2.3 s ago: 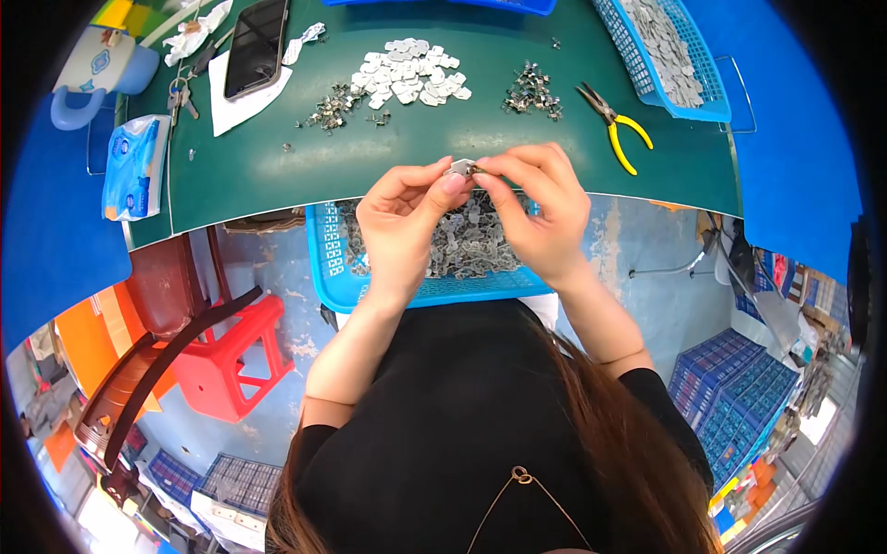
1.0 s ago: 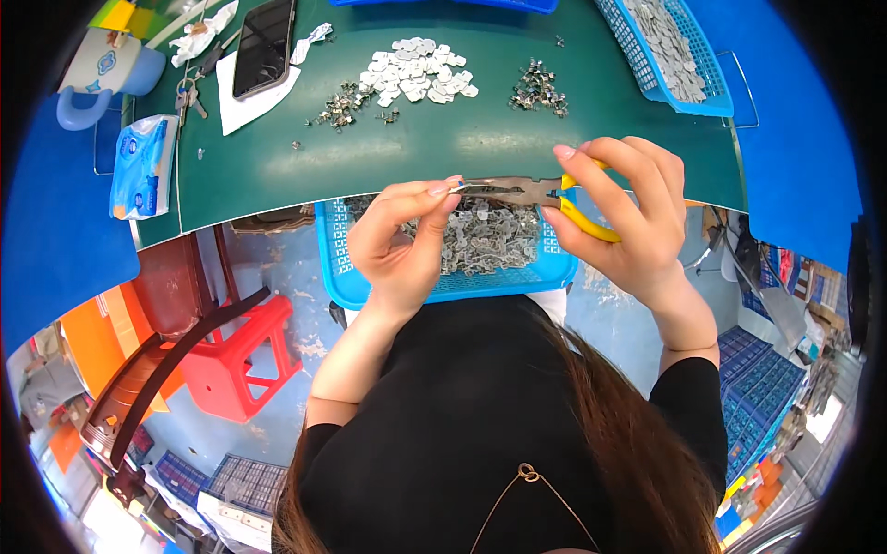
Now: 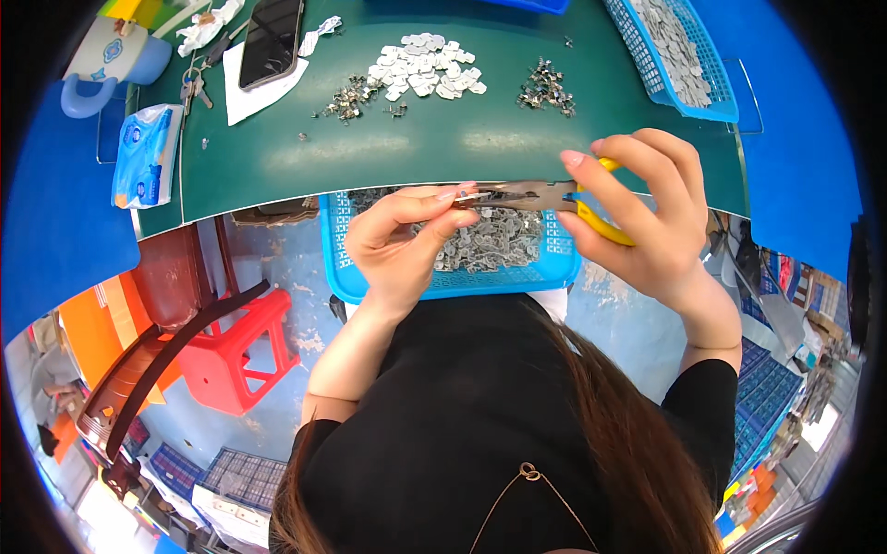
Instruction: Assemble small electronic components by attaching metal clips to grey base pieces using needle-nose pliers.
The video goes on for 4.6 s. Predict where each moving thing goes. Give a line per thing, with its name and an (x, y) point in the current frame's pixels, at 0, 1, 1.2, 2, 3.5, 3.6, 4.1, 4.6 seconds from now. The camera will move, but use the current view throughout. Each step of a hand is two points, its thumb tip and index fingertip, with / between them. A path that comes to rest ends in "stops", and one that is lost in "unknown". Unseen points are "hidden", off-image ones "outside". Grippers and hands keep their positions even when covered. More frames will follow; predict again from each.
yellow-handled needle-nose pliers: (568, 197) (560, 218) (560, 221) (604, 139) stops
grey base piece: hidden hidden hidden hidden (295, 174) (296, 168) (308, 187) (315, 173)
left hand: (459, 215)/(447, 200) (466, 215)/(459, 212) (472, 220)/(466, 213) (435, 115)/(426, 100) (282, 177)/(285, 154) (288, 179)/(285, 158) (291, 182)/(290, 165) (301, 181)/(295, 174)
right hand: (584, 207)/(580, 159) (584, 224)/(577, 184) (583, 222)/(575, 184) (603, 151)/(608, 124) (385, 129)/(377, 117) (370, 126)/(362, 114) (383, 119)/(378, 107) (357, 154)/(351, 145)

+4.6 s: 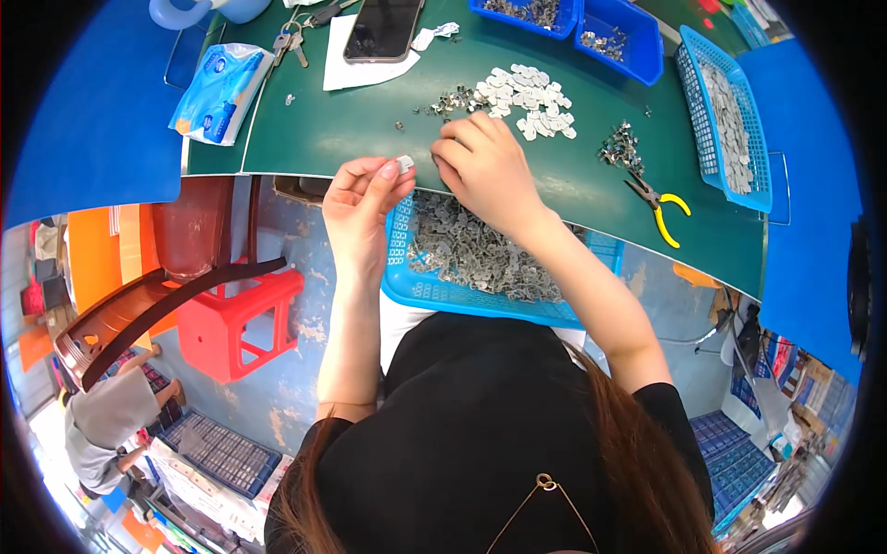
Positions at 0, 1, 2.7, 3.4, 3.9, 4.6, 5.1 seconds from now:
grey base piece: (403, 163) (513, 147) (534, 158) (536, 169) (539, 164) (551, 166) (550, 165)
small metal clip: hidden (525, 151) hidden (525, 172) (527, 166) (545, 172) (546, 169)
left hand: (389, 167)/(382, 158) (497, 154)/(493, 144) (521, 180)/(518, 153) (521, 176)/(518, 161) (530, 174)/(524, 156) (544, 180)/(536, 165) (546, 181)/(539, 169)
right hand: (443, 158)/(443, 149) (528, 163)/(532, 144) (538, 181)/(538, 154) (645, 112)/(650, 103) (658, 121)/(652, 109) (566, 173)/(567, 155) (557, 174)/(562, 153)

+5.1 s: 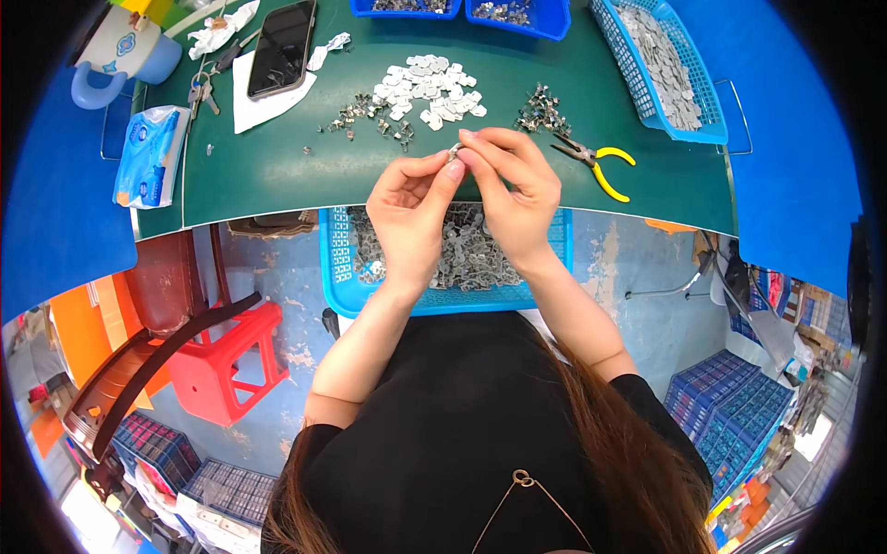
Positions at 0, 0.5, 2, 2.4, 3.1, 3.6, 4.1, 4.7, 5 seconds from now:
yellow-handled needle-nose pliers: (593, 161) (592, 159) (553, 195) (556, 190) (536, 193) (531, 195) (528, 193) (519, 157) (524, 158)
grey base piece: (456, 151) (439, 155) (463, 192) (459, 177) (459, 188) (459, 189) (455, 185) hidden hidden
small metal clip: (453, 157) (440, 160) hidden (458, 185) hidden hidden hidden hidden hidden
left hand: (456, 169)/(447, 158) (429, 166)/(425, 152) (452, 198)/(449, 190) (448, 198)/(438, 174) (452, 203)/(448, 189) (450, 204)/(452, 193) (446, 196)/(449, 182) (435, 130)/(423, 106) (424, 126)/(410, 120)
right hand: (466, 158)/(465, 136) (591, 160)/(614, 131) (558, 205)/(557, 166) (559, 205)/(561, 167) (544, 202)/(539, 166) (534, 202)/(535, 171) (531, 205)/(537, 178) (521, 167)/(524, 139) (470, 169)/(468, 148)

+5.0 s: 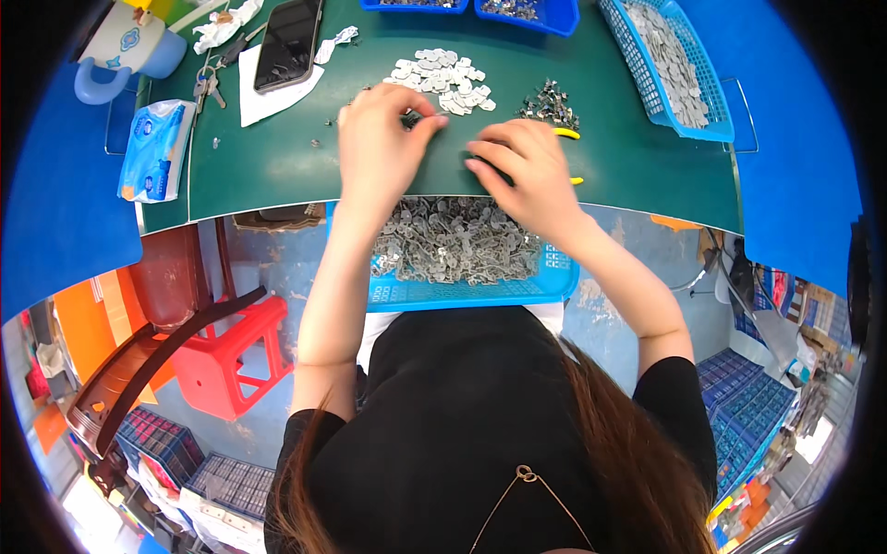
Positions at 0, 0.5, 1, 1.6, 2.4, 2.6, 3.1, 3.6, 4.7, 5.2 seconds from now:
grey base piece: hidden (378, 147) (438, 143) (461, 138) (466, 136) (469, 133) (450, 122) (446, 133) (387, 98) (414, 162)
small metal clip: hidden hidden (470, 131) (460, 144) (462, 148) (465, 145) (446, 132) (438, 141) hidden (405, 171)
left hand: (433, 119)/(419, 113) (385, 151)/(375, 138) (427, 152)/(424, 132) (449, 159)/(448, 129) (454, 166)/(458, 139) (458, 162)/(461, 134) (452, 154)/(440, 120) (440, 151)/(433, 126) (380, 115)/(377, 97) (398, 178)/(400, 153)
right hand: (479, 162)/(477, 141) (427, 136)/(427, 122) (470, 142)/(466, 121) (462, 158)/(464, 138) (470, 159)/(475, 149) (473, 160)/(473, 144) (482, 183)/(452, 138) (532, 98)/(536, 93) (544, 168)/(541, 158) (503, 195)/(504, 171)

